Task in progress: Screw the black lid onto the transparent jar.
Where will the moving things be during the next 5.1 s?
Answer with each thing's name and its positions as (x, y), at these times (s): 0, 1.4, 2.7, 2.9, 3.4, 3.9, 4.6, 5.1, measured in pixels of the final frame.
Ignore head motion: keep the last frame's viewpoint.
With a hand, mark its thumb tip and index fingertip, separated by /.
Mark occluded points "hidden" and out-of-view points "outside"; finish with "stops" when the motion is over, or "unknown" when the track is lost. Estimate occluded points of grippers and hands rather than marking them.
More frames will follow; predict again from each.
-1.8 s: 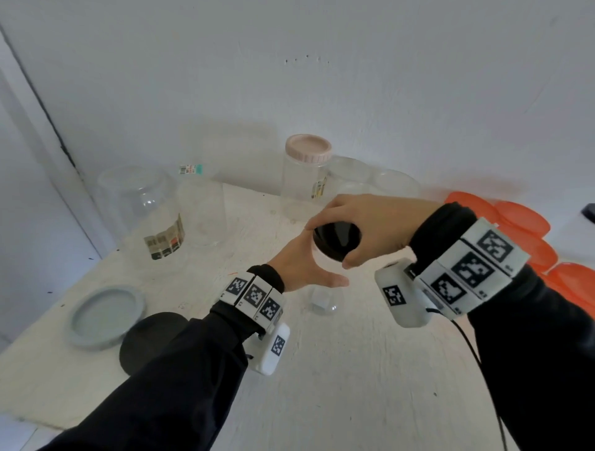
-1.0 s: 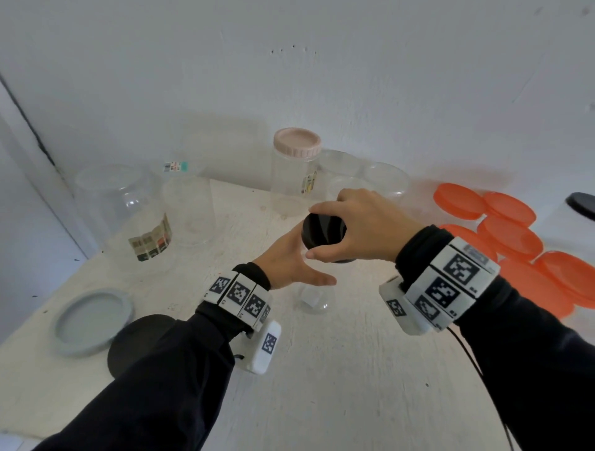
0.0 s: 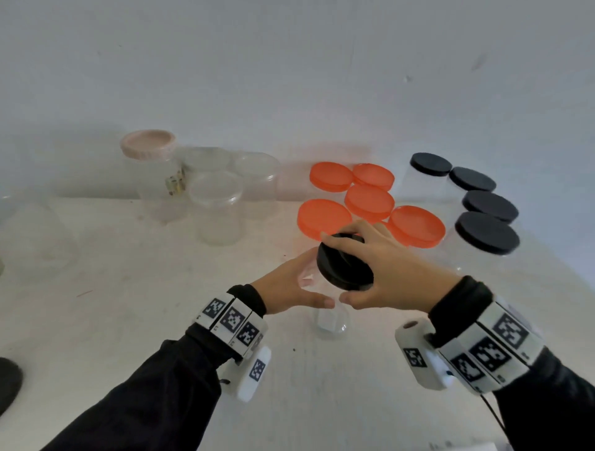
black lid: (346, 263) (555, 213) (540, 198) (540, 198) hidden hidden hidden hidden
transparent jar: (335, 307) (541, 249) (518, 234) (518, 234) hidden hidden hidden hidden
black lid: (6, 383) (6, 383) (6, 383) (6, 383) (6, 383) outside outside outside
left hand: (343, 301)/(341, 244) (413, 248)/(418, 223) (419, 226)/(414, 204) (386, 215)/(387, 204) (169, 279)/(173, 274) (18, 413)/outside outside outside
right hand: (337, 296)/(318, 231) (530, 231)/(548, 218) (551, 183)/(563, 164) (549, 123)/(559, 97) (267, 223)/(258, 200) (206, 222)/(200, 186) (89, 240)/(77, 214) (11, 228)/(5, 193)

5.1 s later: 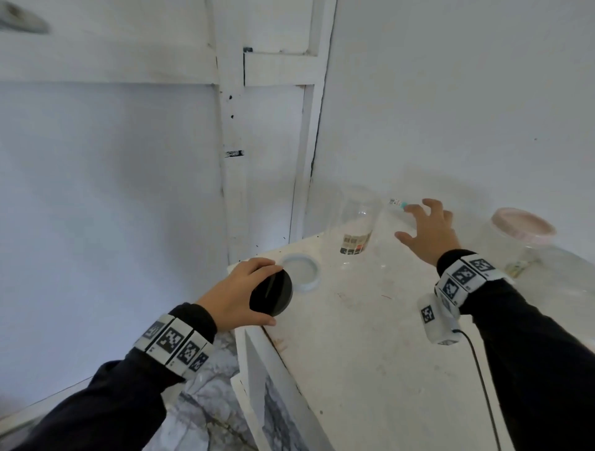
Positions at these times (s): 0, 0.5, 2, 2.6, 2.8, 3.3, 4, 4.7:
black lid: (271, 292) (279, 292) (568, 346) outside outside outside outside outside
transparent jar with small sticker: (390, 233) (394, 240) (554, 386) outside outside outside outside outside
left hand: (279, 319)/(284, 264) (286, 318)/(291, 263) (524, 361)/(520, 294) outside outside outside outside outside
right hand: (397, 233)/(408, 210) (404, 245)/(402, 199) outside/(593, 422) outside outside outside outside/(584, 363) outside

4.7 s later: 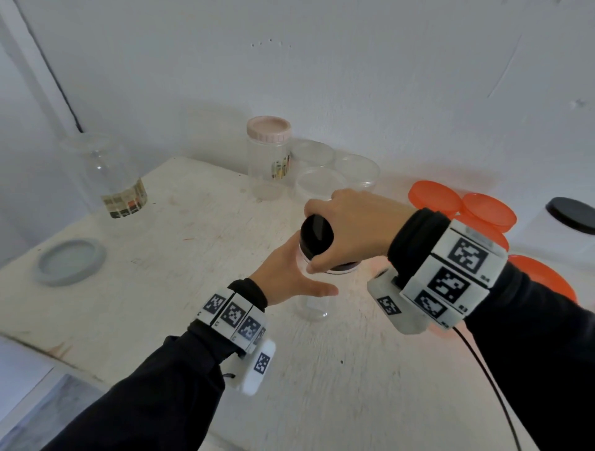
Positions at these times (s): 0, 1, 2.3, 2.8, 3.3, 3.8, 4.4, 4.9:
black lid: (329, 243) (327, 249) (328, 252) (329, 253) (330, 251) (330, 249) (330, 249) (327, 255)
left hand: (338, 286)/(326, 229) (335, 293)/(330, 244) (331, 293)/(328, 242) (336, 295)/(330, 239) (333, 293)/(330, 244) (340, 294)/(335, 239) (336, 294)/(330, 238) (331, 297)/(331, 248)
right hand: (304, 266)/(303, 220) (330, 281)/(289, 238) (339, 278)/(287, 246) (341, 279)/(288, 247) (307, 272)/(294, 231) (300, 269)/(305, 221) (292, 257)/(323, 233) (321, 288)/(289, 236)

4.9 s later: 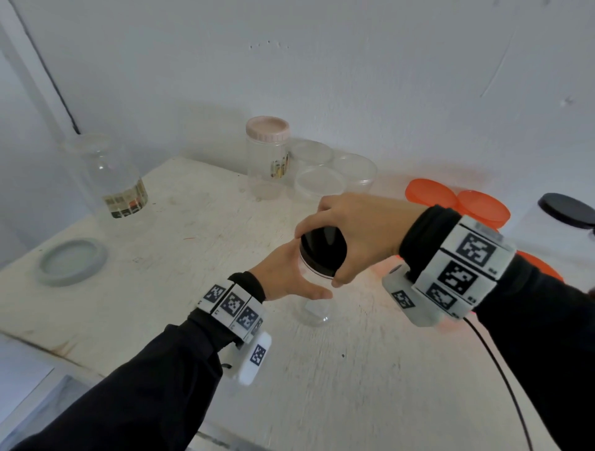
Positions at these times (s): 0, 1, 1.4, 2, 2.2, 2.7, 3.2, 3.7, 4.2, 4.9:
black lid: (328, 249) (332, 252) (333, 251) (335, 254) (334, 254) (335, 255) (333, 256) (337, 263) (421, 295) outside
transparent jar with small sticker: (318, 293) (319, 295) (320, 295) (321, 297) (321, 297) (322, 298) (321, 300) (323, 307) (400, 343) outside
left hand: (332, 291)/(332, 244) (337, 293)/(332, 238) (338, 294)/(332, 236) (339, 296)/(335, 238) (340, 296)/(334, 239) (341, 297)/(334, 239) (342, 300)/(336, 243) (345, 307)/(343, 247) (381, 300)/(387, 280) (522, 320)/(509, 289)
right hand: (323, 281)/(290, 232) (305, 271)/(304, 225) (295, 257)/(319, 225) (313, 277)/(310, 229) (317, 278)/(307, 234) (312, 274)/(306, 230) (312, 280)/(298, 229) (312, 279)/(305, 227) (409, 324)/(383, 261) outside

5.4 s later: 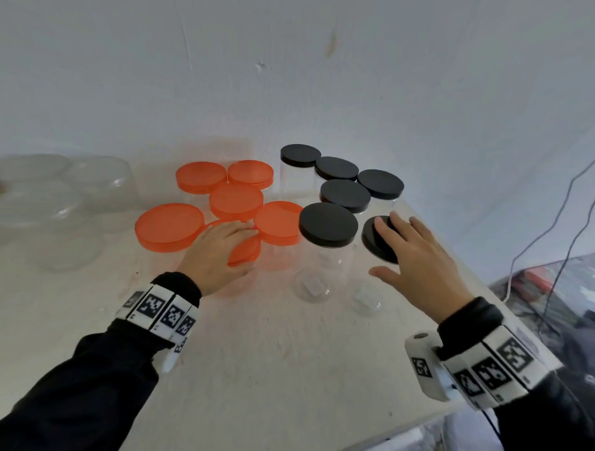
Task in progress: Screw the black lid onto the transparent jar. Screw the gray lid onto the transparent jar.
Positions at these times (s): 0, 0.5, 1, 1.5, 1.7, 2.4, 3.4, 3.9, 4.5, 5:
black lid: (388, 239) (391, 219) (388, 216) hidden hidden hidden hidden hidden hidden hidden
transparent jar with small sticker: (374, 284) (375, 265) (373, 262) hidden hidden hidden hidden hidden hidden hidden
left hand: (257, 264)/(258, 230) (257, 264)/(258, 229) (250, 245)/(248, 223) outside outside outside outside outside outside outside
right hand: (367, 267)/(375, 214) (375, 249)/(384, 209) (366, 223)/(374, 197) (68, 244)/(69, 219) outside outside outside outside outside outside

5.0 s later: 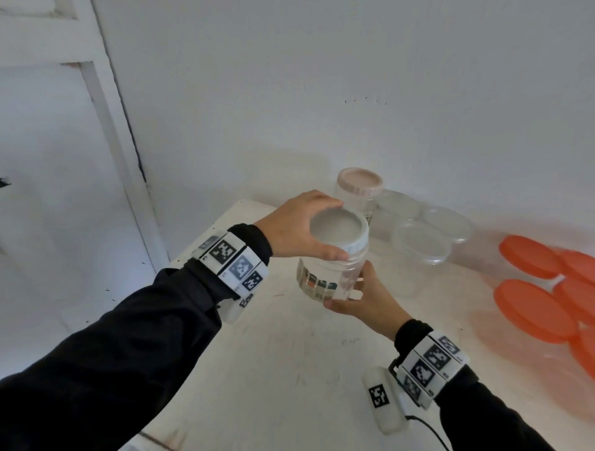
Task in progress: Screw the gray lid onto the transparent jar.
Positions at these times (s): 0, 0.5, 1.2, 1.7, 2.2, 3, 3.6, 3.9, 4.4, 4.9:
gray lid: (338, 232) (335, 237) (327, 240) (326, 242) (326, 243) (324, 249) (318, 253) (310, 238) (274, 188) (263, 169)
transparent jar with colorful label: (330, 267) (324, 275) (317, 279) (315, 282) (313, 282) (312, 289) (305, 292) (302, 276) (272, 221) (263, 201)
left hand: (348, 256)/(342, 202) (342, 276)/(329, 197) (342, 280)/(321, 228) (333, 284)/(326, 234) (330, 281)/(331, 239) (329, 288)/(328, 239) (329, 296)/(304, 236) (322, 277)/(294, 227) (279, 218)/(262, 185) (267, 196)/(256, 169)
right hand: (322, 300)/(344, 262) (327, 310)/(348, 249) (315, 263)/(297, 211) (340, 268)/(295, 233) (316, 267)/(298, 220) (305, 266)/(299, 221) (307, 277)/(310, 215) (324, 246)/(337, 201) (335, 197)/(362, 167) (334, 191)/(351, 181)

